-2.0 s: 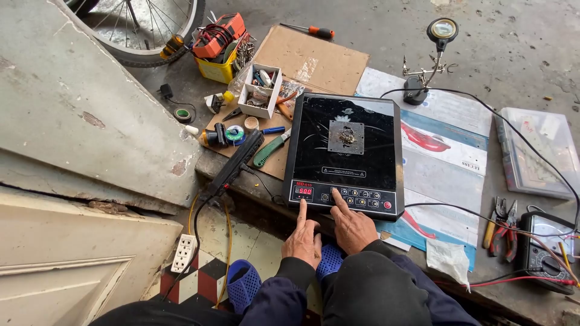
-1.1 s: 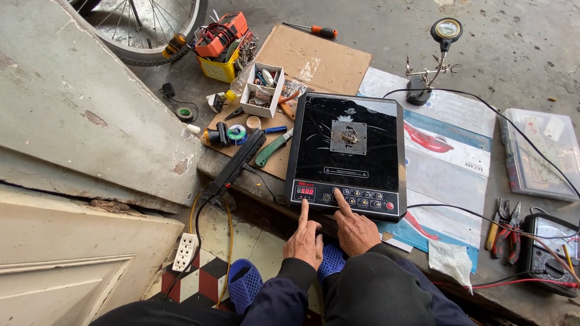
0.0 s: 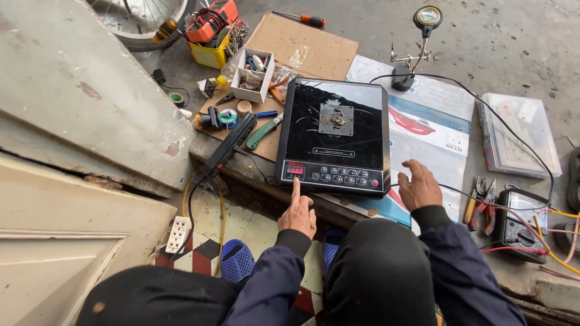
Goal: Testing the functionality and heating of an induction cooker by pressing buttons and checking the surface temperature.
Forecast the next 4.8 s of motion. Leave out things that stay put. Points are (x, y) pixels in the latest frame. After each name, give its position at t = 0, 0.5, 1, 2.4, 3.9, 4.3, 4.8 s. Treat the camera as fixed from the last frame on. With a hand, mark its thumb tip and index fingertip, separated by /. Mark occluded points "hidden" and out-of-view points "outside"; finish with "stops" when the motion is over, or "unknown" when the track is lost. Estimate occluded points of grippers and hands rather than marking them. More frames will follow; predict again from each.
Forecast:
left hand: (311, 213)/(311, 208) (326, 212)/(325, 203) (336, 212)/(336, 204) (334, 216)/(333, 213) stops
right hand: (400, 176)/(403, 165) (394, 167)/(413, 154) (391, 181)/(411, 156) stops

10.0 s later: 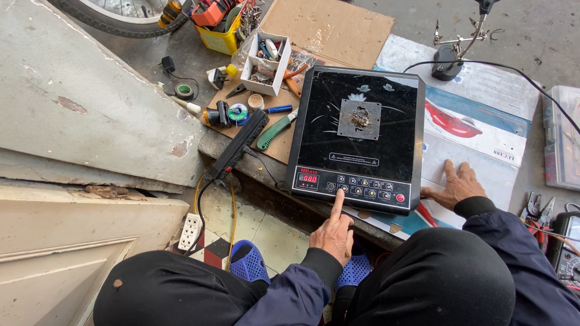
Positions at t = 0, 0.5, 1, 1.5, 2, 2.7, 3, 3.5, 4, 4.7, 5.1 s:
left hand: (349, 233)/(347, 231) (343, 229)/(342, 224) (339, 225)/(337, 218) (339, 220)/(336, 218) (338, 229)/(336, 223) (350, 226)/(351, 217) (351, 228)/(354, 215) (352, 226)/(355, 214) (353, 222)/(356, 211) (352, 225)/(355, 209) (348, 225)/(353, 212)

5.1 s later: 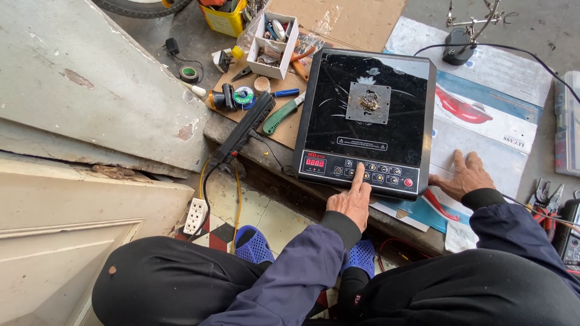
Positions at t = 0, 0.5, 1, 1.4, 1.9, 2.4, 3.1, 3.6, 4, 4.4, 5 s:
left hand: (355, 212)/(361, 199) (348, 216)/(342, 208) (345, 214)/(338, 210) (340, 211)/(334, 205) (326, 202)/(320, 197) (345, 216)/(339, 211) (347, 216)/(339, 213) (345, 218)/(340, 215) stops
right hand: (425, 178)/(456, 150) (425, 178)/(456, 151) (426, 178)/(456, 151) (426, 178)/(457, 150) (425, 177)/(457, 150) (425, 179)/(456, 151) (428, 179)/(457, 152) (429, 179)/(458, 153) (429, 179)/(458, 152) (426, 180)/(438, 162) (402, 207)/(408, 183)

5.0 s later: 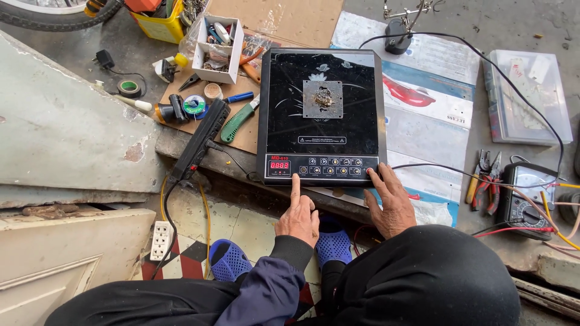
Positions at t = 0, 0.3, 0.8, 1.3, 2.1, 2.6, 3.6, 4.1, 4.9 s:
right hand: (367, 193)/(368, 170) (366, 193)/(368, 170) (366, 192)/(370, 169) (367, 191)/(373, 168) (369, 190)/(373, 168) (367, 191)/(370, 170) (363, 190)/(368, 170) (335, 197)/(338, 189) (333, 203)/(347, 201)

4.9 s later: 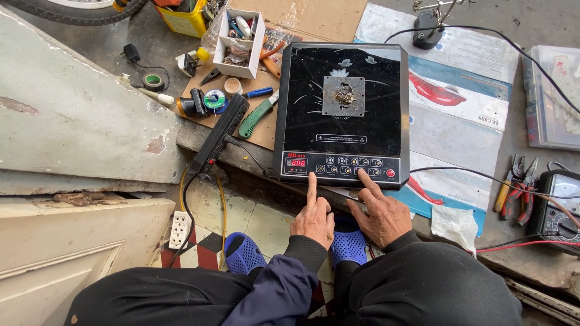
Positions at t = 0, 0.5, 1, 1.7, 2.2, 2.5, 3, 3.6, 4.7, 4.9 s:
right hand: (349, 203)/(364, 203) (349, 209)/(363, 208) (350, 212)/(365, 215) (352, 213)/(365, 216) (345, 208)/(357, 206) (341, 205)/(352, 202) (341, 207)/(353, 205) (331, 188)/(339, 188) (339, 195)/(348, 193) (361, 197)/(369, 201)

